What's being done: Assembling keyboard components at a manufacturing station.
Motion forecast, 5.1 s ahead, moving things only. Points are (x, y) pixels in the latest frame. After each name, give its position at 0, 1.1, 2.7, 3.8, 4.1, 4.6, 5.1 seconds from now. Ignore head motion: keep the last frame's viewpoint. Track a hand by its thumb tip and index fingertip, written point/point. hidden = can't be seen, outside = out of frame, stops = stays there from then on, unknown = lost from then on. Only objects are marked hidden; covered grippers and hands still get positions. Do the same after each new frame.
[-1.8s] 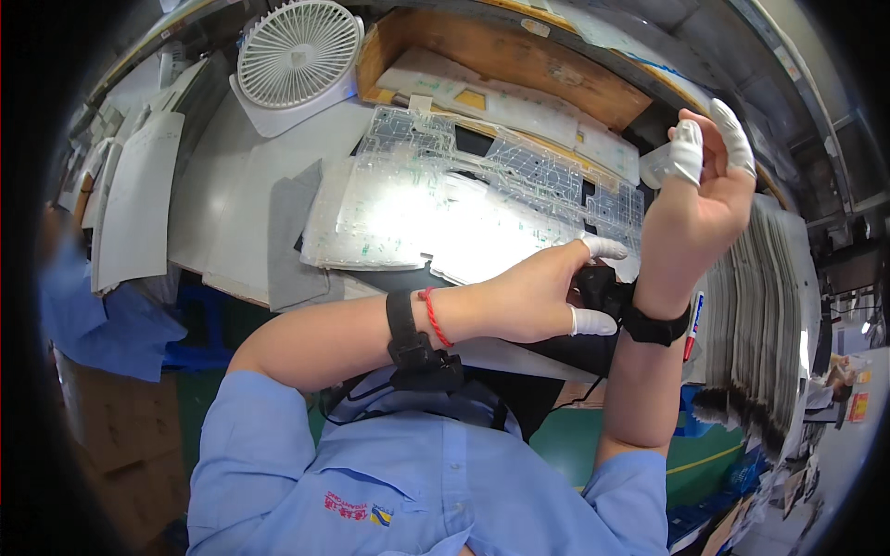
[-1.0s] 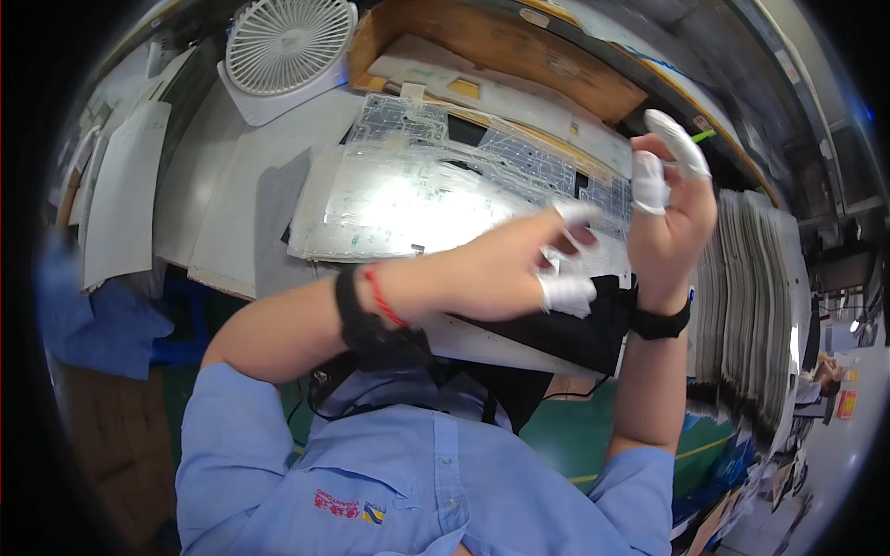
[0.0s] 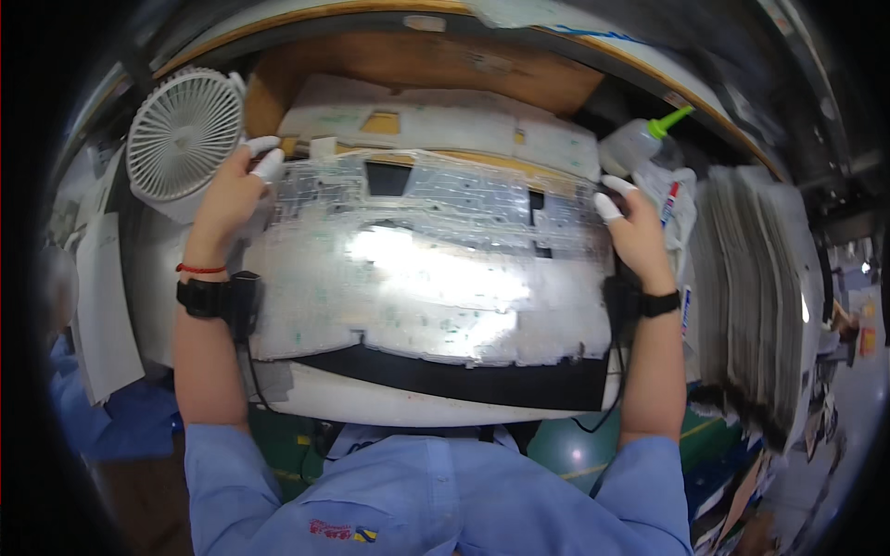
left hand: (272, 154)/(276, 143) (270, 144)/(273, 156) (259, 149)/(273, 150) (603, 376)/(601, 331) (591, 369)/(586, 341) (578, 367)/(584, 351) (578, 366)/(585, 320)
right hand: (599, 201)/(606, 181) (640, 196)/(632, 193) (622, 205)/(614, 211) (648, 192)/(632, 161) (634, 186)/(636, 147) (578, 249)/(612, 194) (641, 194)/(628, 158)

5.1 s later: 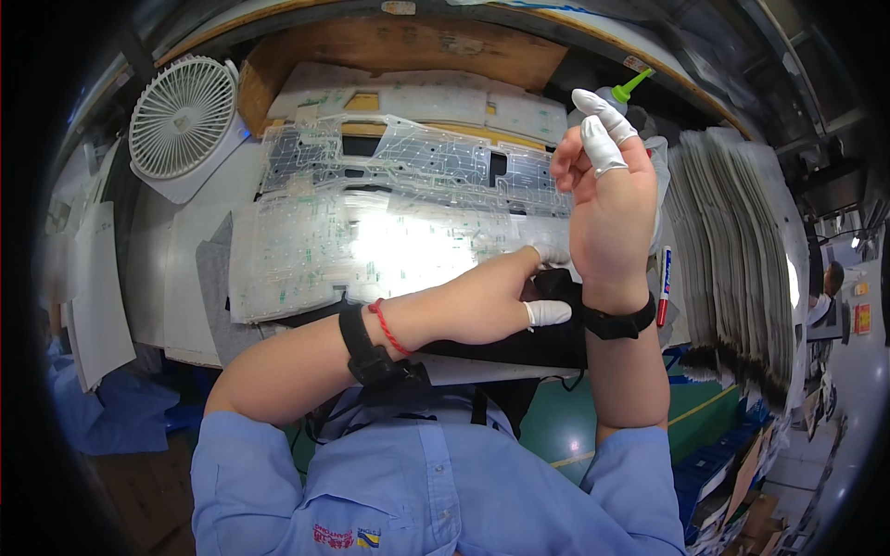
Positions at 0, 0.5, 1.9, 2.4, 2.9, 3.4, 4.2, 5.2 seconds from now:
clear keyboard circuit membrane sheet: (420, 157) (420, 157) (420, 157) (420, 157) (420, 157) (420, 157) (420, 157) (437, 145)
left hand: (555, 313)/(559, 271) (418, 42)/(427, 20) (271, 77)/(285, 65) (273, 109)/(279, 95) (272, 101)/(275, 84) (278, 110)/(283, 87) (262, 116)/(265, 97) (247, 141)/(258, 136)
right hand: (591, 127)/(577, 101) (360, 370)/(380, 324) (606, 133)/(601, 120) (583, 167)/(589, 153) (586, 167)/(587, 146) (595, 158)/(596, 142) (591, 165)/(594, 149) (607, 169)/(599, 162)

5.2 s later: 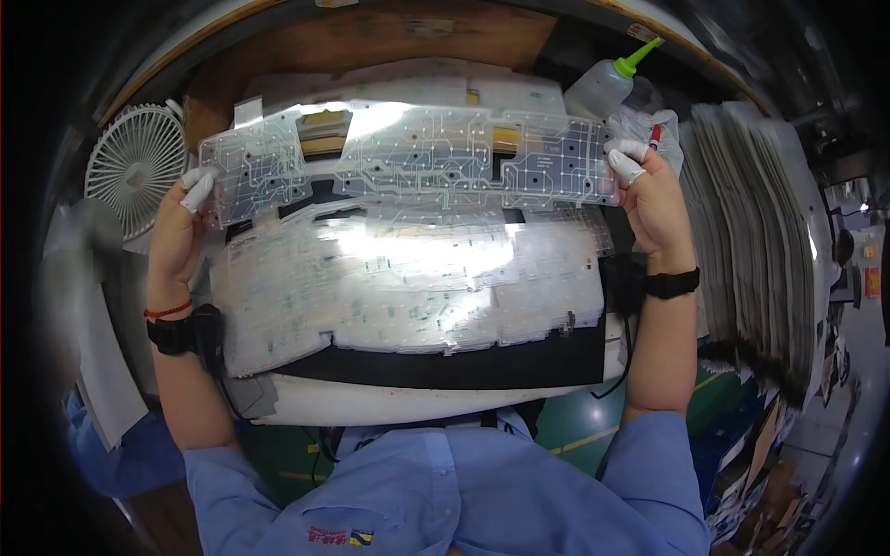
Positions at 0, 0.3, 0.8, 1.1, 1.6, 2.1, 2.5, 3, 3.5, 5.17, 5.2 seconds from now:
clear keyboard circuit membrane sheet: (409, 156) (417, 148) (403, 155) (392, 160) (387, 166) (383, 171) (372, 178) (360, 186) stops
left hand: (206, 180)/(217, 170) (206, 175)/(217, 166) (217, 168)/(231, 167) (213, 169)/(230, 167) (230, 168)/(239, 169) (227, 151)/(239, 153) (234, 141)/(248, 145) (219, 135)/(237, 132) (205, 135)/(224, 125) (521, 356)/(525, 280) (520, 356)/(525, 280)
right hand: (613, 157)/(604, 148) (636, 153)/(625, 147) (634, 156)/(625, 150) (623, 154)/(613, 149) (610, 154)/(608, 134) (326, 340)/(324, 290) (233, 341)/(253, 321) (236, 328)/(238, 319) (233, 324)/(230, 311) (409, 155)/(389, 57) (409, 158)/(385, 63)

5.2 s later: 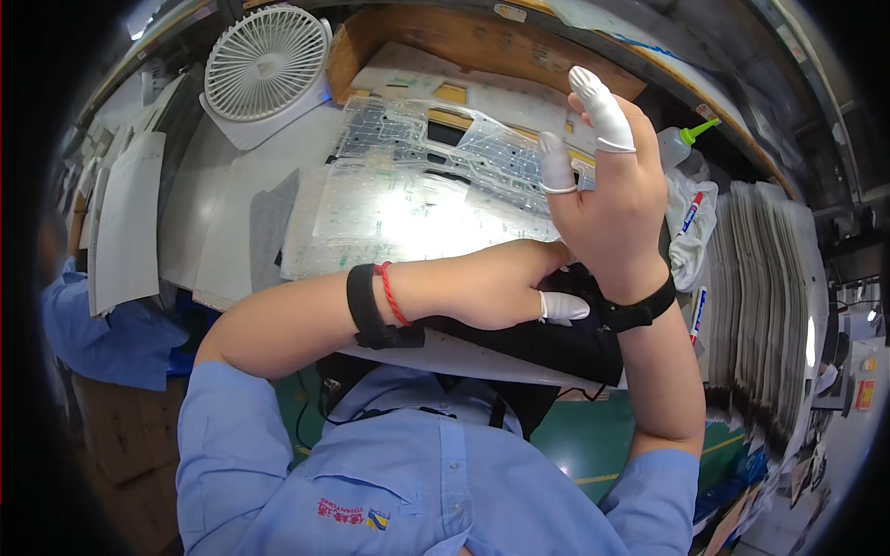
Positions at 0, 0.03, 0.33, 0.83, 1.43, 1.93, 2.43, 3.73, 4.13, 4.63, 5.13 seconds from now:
clear keyboard circuit membrane sheet: (480, 156) (480, 156) (480, 156) (480, 156) (504, 157) (506, 149) (504, 158) stops
left hand: (580, 317)/(588, 266) (579, 317)/(588, 267) (569, 306)/(580, 267) (345, 107)/(345, 105) (336, 106)/(343, 111) (342, 96)/(345, 107) (336, 77)/(338, 66) (608, 332)/(620, 299) (543, 230)/(567, 203) (342, 101)/(331, 105) (349, 99)/(350, 103)
right hand: (561, 136)/(586, 74) (560, 138)/(583, 76) (561, 137)/(594, 81) (651, 180)/(666, 167) (640, 202)/(644, 185) (644, 201)/(637, 201) (659, 185)/(661, 176) (617, 158)/(661, 99) (654, 147)/(670, 130) (649, 194)/(651, 186) (643, 205)/(639, 194)

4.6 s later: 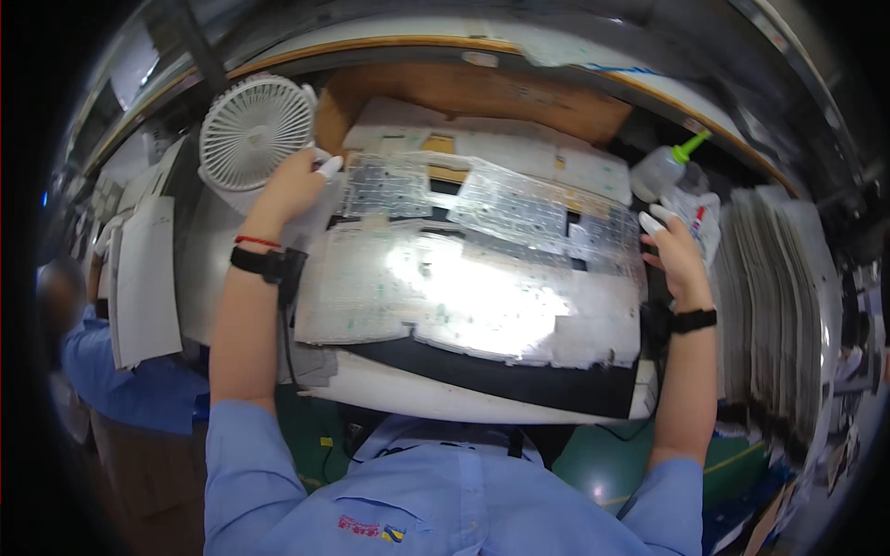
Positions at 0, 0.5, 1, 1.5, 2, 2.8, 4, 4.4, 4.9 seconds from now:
clear keyboard circuit membrane sheet: (495, 206) (494, 206) (500, 210) (497, 206) (502, 155) (497, 179) (495, 185) (499, 185) (504, 190)
left hand: (336, 162)/(327, 165) (342, 161)/(344, 163) (329, 161)/(330, 159) (349, 173)/(347, 164) (328, 124)/(333, 130) (338, 140)/(345, 145) (337, 154)/(340, 164) stops
right hand: (648, 220)/(650, 209) (643, 232)/(639, 220) (644, 234)/(637, 227) (647, 231)/(639, 222) (672, 221)/(663, 215) (670, 221)/(660, 219) stops

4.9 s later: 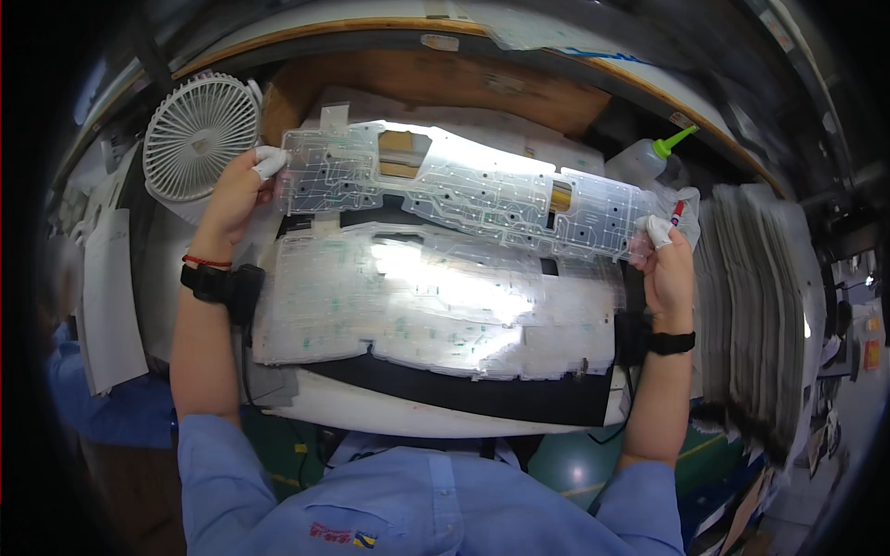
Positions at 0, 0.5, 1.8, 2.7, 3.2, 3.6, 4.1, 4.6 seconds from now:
clear keyboard circuit membrane sheet: (467, 186) (464, 186) (468, 136) (450, 140) stops
clear keyboard circuit membrane sheet: (445, 295) (445, 295) (445, 295) (445, 295) (451, 273) (448, 265) (443, 269) (444, 273)
left hand: (282, 156)/(288, 163) (280, 154)/(286, 161) (255, 128)/(269, 113) (301, 212)/(309, 193) (301, 259)/(318, 197) (302, 216)/(311, 193) stops
right hand: (654, 221)/(639, 223) (648, 221)/(636, 225) (630, 174)/(621, 157) (622, 241)/(625, 224) (622, 256)/(618, 236) (633, 248)/(631, 231) (732, 288)/(731, 266) (646, 389)/(657, 368)

